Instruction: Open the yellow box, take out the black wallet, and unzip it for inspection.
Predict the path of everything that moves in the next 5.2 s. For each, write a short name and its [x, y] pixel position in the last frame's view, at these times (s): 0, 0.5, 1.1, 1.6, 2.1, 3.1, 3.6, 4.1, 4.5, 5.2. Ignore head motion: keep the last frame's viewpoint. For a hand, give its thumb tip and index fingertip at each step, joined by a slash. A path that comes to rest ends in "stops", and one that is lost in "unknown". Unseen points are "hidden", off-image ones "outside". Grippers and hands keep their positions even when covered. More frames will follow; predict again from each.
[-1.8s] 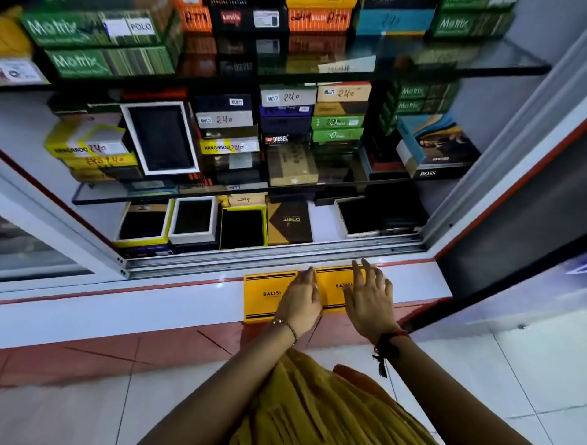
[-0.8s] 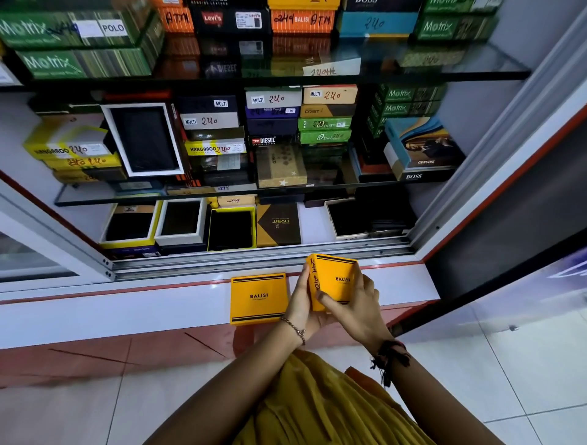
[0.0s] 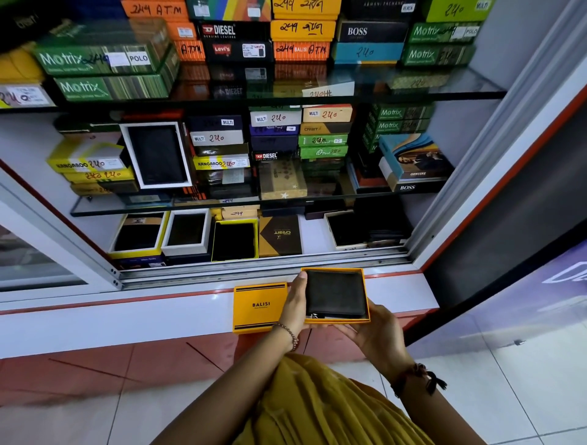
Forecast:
yellow wallet box: [336, 296] [334, 305] [329, 306] stops
black zip wallet: [335, 294] [334, 304] [333, 299] [333, 297] [335, 291] [317, 259] [290, 270] [279, 281] [286, 278] [318, 271]
left hand: [304, 269]/[307, 276] [312, 295]/[319, 300] [315, 294]/[321, 300] [310, 291]/[318, 294] [319, 291]/[318, 284] [303, 283]/[295, 261] [260, 276]/[289, 274] [252, 272]/[300, 280] [249, 280]/[278, 278] [303, 288]/[294, 272]
right hand: [365, 304]/[345, 295] [354, 304]/[358, 301] [341, 314]/[356, 293] [342, 305]/[357, 292] [357, 292]/[360, 285] [306, 293]/[335, 274] [340, 270]/[336, 263] [310, 287]/[305, 281] [340, 276]/[342, 251] [313, 299]/[323, 298]

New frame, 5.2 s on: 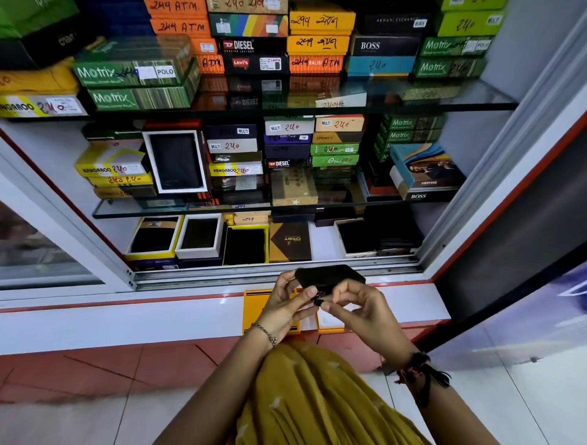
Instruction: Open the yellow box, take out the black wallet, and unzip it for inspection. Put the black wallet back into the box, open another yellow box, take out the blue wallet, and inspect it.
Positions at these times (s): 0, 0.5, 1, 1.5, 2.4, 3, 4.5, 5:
black zip wallet: [328, 278] [347, 294] [343, 304] [326, 309] stops
yellow wallet box: [262, 312] [262, 312] [262, 312] [265, 317] [230, 304] [228, 312] [252, 315] [250, 318]
blue zip wallet: hidden hidden hidden hidden hidden [248, 309] [262, 312] [258, 316]
yellow Balisi box lid: [260, 310] [260, 310] [260, 310] [266, 315] [229, 298] [261, 305] hidden hidden
left hand: [313, 294]/[304, 278] [335, 324]/[321, 289] [325, 317]/[321, 292] [271, 301]/[267, 283] [245, 297]/[269, 302] [217, 293]/[235, 301] [242, 334]/[242, 290] [248, 325]/[249, 299]
right hand: [324, 305]/[333, 304] [357, 318]/[367, 294] [357, 321]/[355, 315] [302, 304]/[306, 290] [241, 311]/[283, 293] [310, 301]/[294, 299] [276, 324]/[286, 296] [269, 302]/[276, 302]

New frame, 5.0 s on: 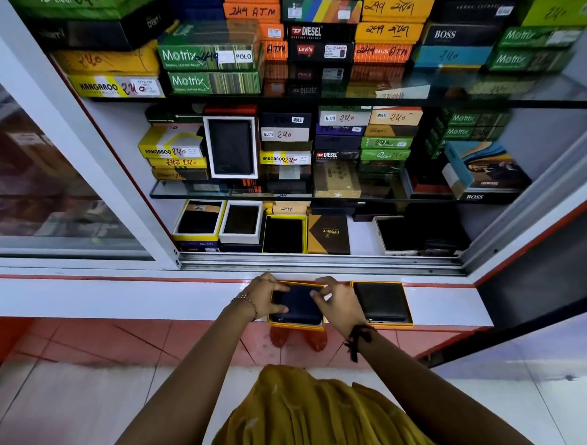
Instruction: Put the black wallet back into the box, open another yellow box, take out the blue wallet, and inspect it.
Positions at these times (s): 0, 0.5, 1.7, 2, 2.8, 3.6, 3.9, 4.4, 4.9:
blue zip wallet: [297, 305] [297, 303] [301, 266] [307, 247] [290, 258] [288, 260] [292, 262] [301, 278] [299, 298]
left hand: [287, 312]/[288, 288] [278, 321]/[280, 280] [287, 287]/[279, 256] [291, 273]/[283, 245] [268, 253]/[293, 244] [260, 263]/[288, 256] [271, 279]/[276, 254] [287, 294]/[279, 274] [286, 321]/[281, 283]
right hand: [310, 292]/[316, 293] [311, 320]/[310, 292] [326, 268]/[332, 258] [296, 280]/[300, 275] [337, 245]/[328, 246] [344, 250]/[335, 249] [326, 267]/[319, 266] [296, 297]/[288, 296] [310, 316]/[312, 313]

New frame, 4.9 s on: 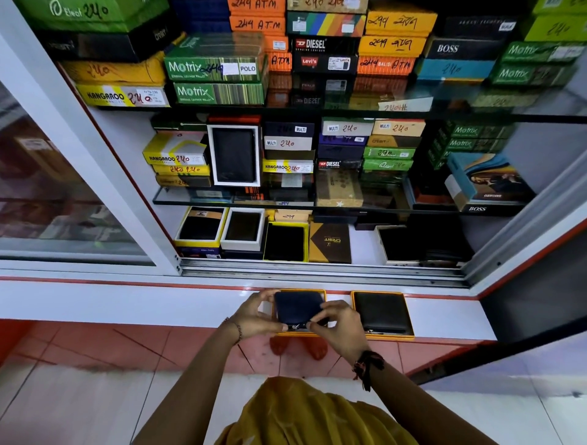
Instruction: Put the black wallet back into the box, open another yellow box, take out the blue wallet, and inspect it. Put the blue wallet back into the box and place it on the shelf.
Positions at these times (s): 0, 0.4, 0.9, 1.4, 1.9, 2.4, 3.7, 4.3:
yellow wallet box: [382, 314] [382, 314] [382, 314] [382, 314] [382, 314] [382, 314] [420, 187] [395, 157]
black zip wallet: [382, 312] [382, 312] [382, 312] [382, 312] [382, 312] [382, 312] [416, 187] [392, 159]
yellow wallet box: [300, 313] [300, 310] [303, 309] [328, 165] [313, 157] stops
blue zip wallet: [299, 307] [299, 309] [302, 307] [325, 168] [312, 159] stops
left hand: [285, 330]/[281, 291] [283, 335]/[275, 288] [283, 314]/[279, 311] [300, 176]/[288, 161] [293, 166]/[277, 153] [345, 213]/[334, 178] [388, 192]/[372, 173] [367, 167]/[359, 153]
right hand: [310, 326]/[312, 323] [305, 328]/[316, 319] [315, 320]/[327, 301] [342, 181]/[359, 158] [327, 169]/[342, 152] [368, 211]/[382, 185] [445, 197]/[450, 189] [414, 165]/[422, 157]

